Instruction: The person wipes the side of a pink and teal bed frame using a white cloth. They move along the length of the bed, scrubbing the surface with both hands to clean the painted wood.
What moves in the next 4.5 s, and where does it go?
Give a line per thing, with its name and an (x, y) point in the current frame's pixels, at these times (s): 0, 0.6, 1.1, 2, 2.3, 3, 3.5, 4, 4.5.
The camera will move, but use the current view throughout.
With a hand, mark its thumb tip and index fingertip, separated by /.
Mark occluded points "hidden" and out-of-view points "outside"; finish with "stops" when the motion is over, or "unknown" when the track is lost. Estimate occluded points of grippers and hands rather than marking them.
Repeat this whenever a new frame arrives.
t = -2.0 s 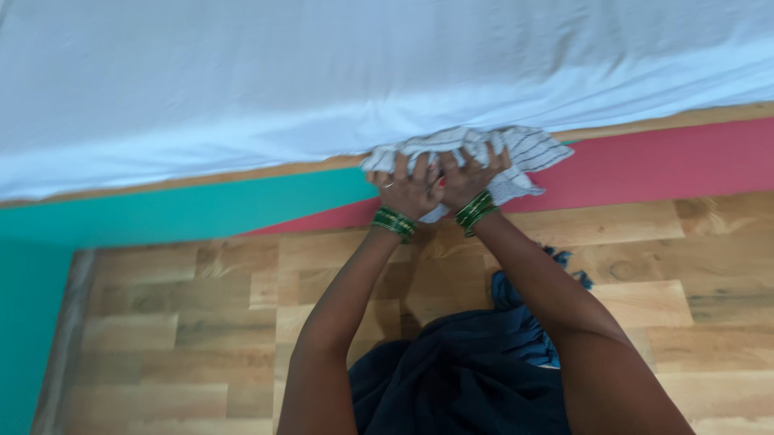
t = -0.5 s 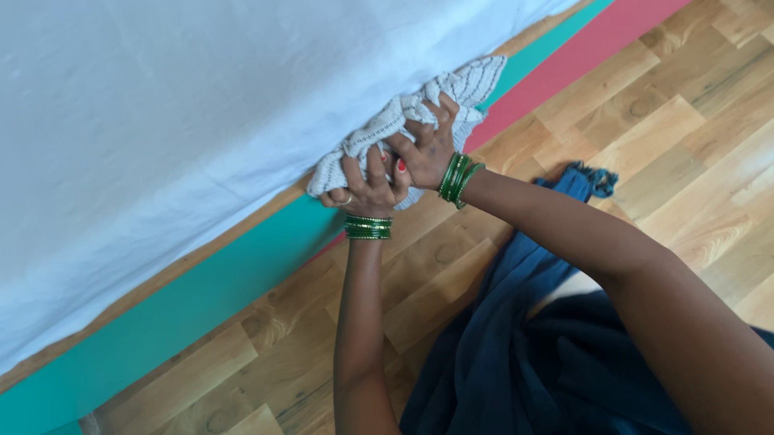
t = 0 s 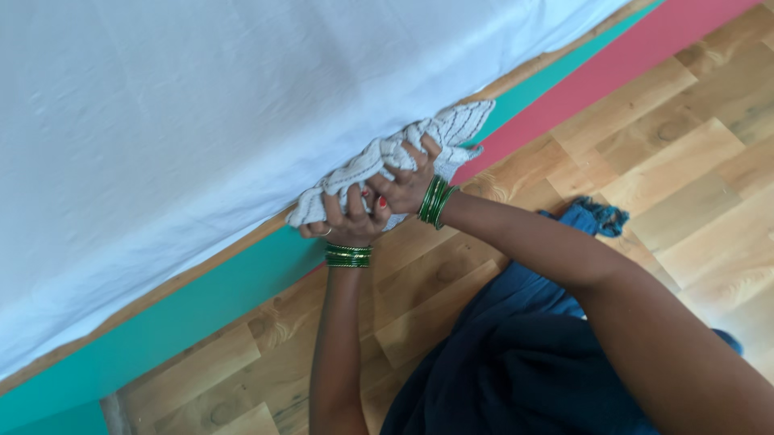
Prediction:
white striped cloth: (389, 163) (393, 165) (390, 152) (405, 127) (392, 145) (476, 107) (368, 168) (434, 134) (501, 95)
left hand: (379, 199)/(354, 184) (381, 198)/(351, 177) (378, 186)/(355, 169) (410, 170)/(375, 144) (402, 177)/(367, 159) (464, 153)/(447, 122) (368, 212)/(334, 186) (433, 173)/(407, 145) (468, 139)/(483, 110)
right hand: (364, 191)/(367, 170) (366, 193)/(370, 178) (368, 171)/(368, 157) (391, 159)/(393, 138) (388, 173)/(382, 156) (441, 129)/(451, 106) (352, 206)/(346, 177) (433, 153)/(433, 129) (476, 122)/(484, 88)

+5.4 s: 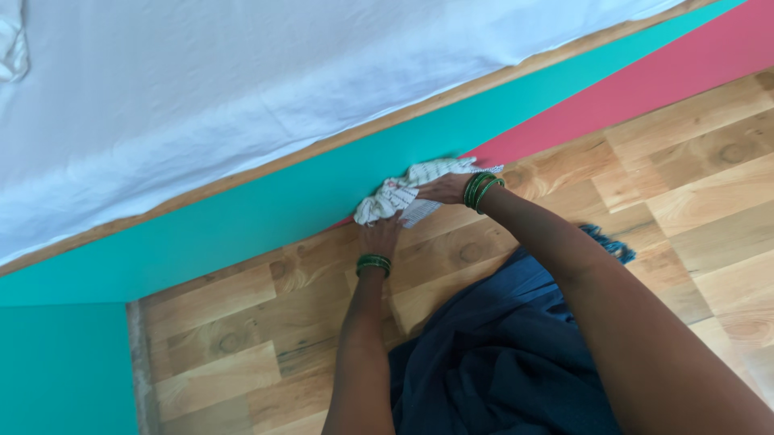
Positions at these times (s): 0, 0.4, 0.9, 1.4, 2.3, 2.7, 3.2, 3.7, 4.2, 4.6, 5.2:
white striped cloth: (417, 188) (489, 158) (447, 179) (347, 169) (543, 88) (518, 127) (406, 151) (391, 118) (583, 39) (525, 55) (402, 109)
left hand: (403, 222)/(397, 207) (488, 207)/(468, 180) (441, 217)/(421, 200) (362, 188)/(324, 179) (497, 135)/(532, 94) (484, 156)/(499, 132) (375, 183)/(383, 157) (384, 150)/(374, 123) (550, 106)/(560, 59) (503, 112)/(503, 79) (408, 147)/(384, 126)
right hand: (429, 195)/(411, 194) (508, 165)/(481, 167) (465, 175)/(442, 187) (371, 182)/(352, 170) (523, 111)/(566, 72) (501, 134)/(529, 123) (398, 162)/(435, 152) (397, 158)/(407, 120) (574, 74)/(587, 35) (506, 97)/(521, 63) (402, 150)/(403, 124)

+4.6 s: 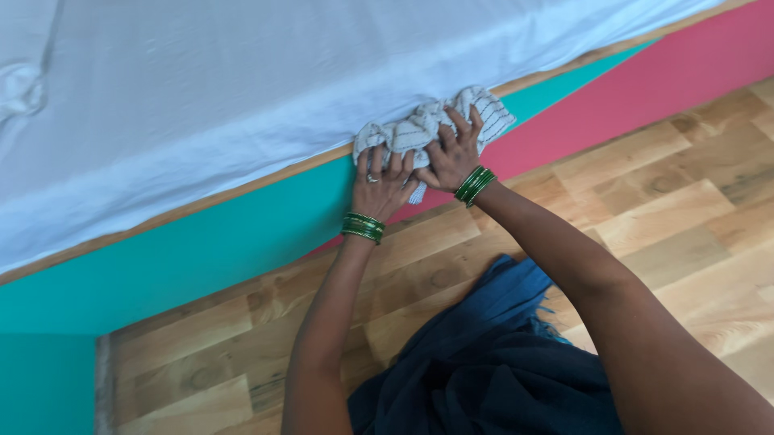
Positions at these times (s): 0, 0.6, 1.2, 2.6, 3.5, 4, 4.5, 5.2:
white striped cloth: (429, 128) (315, 173) (443, 116) (426, 140) (354, 147) (426, 142) (452, 128) (264, 182)
left hand: (417, 175)/(409, 149) (326, 205)/(294, 188) (441, 173)/(427, 135) (432, 182)/(415, 148) (363, 179)/(334, 153) (431, 177)/(417, 147) (440, 173)/(441, 140) (278, 210)/(241, 186)
right hand: (413, 164)/(425, 135) (313, 210)/(312, 187) (433, 154)/(442, 122) (437, 168)/(439, 133) (358, 183)/(347, 145) (432, 173)/(433, 145) (441, 164)/(448, 134) (286, 205)/(270, 176)

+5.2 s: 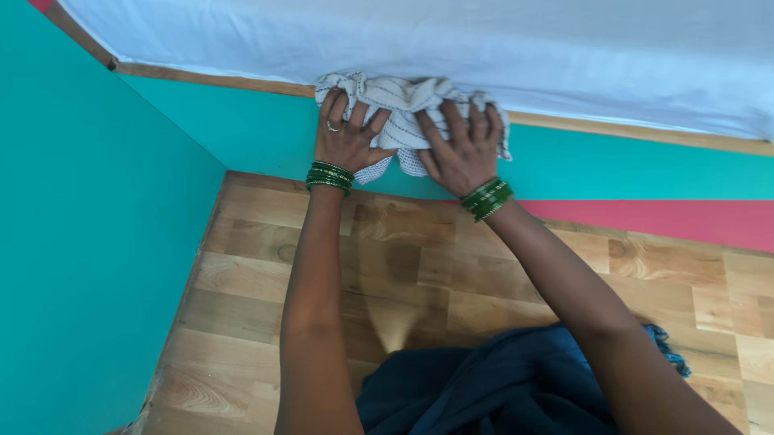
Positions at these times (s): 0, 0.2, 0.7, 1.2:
white striped cloth: (409, 114) (405, 112) (424, 127) (370, 87)
left hand: (406, 146)/(387, 108) (409, 144)/(380, 103) (425, 157)/(405, 128) (368, 118)/(343, 81)
right hand: (418, 146)/(421, 111) (417, 146)/(423, 115) (427, 157)/(428, 136) (370, 126)/(363, 97)

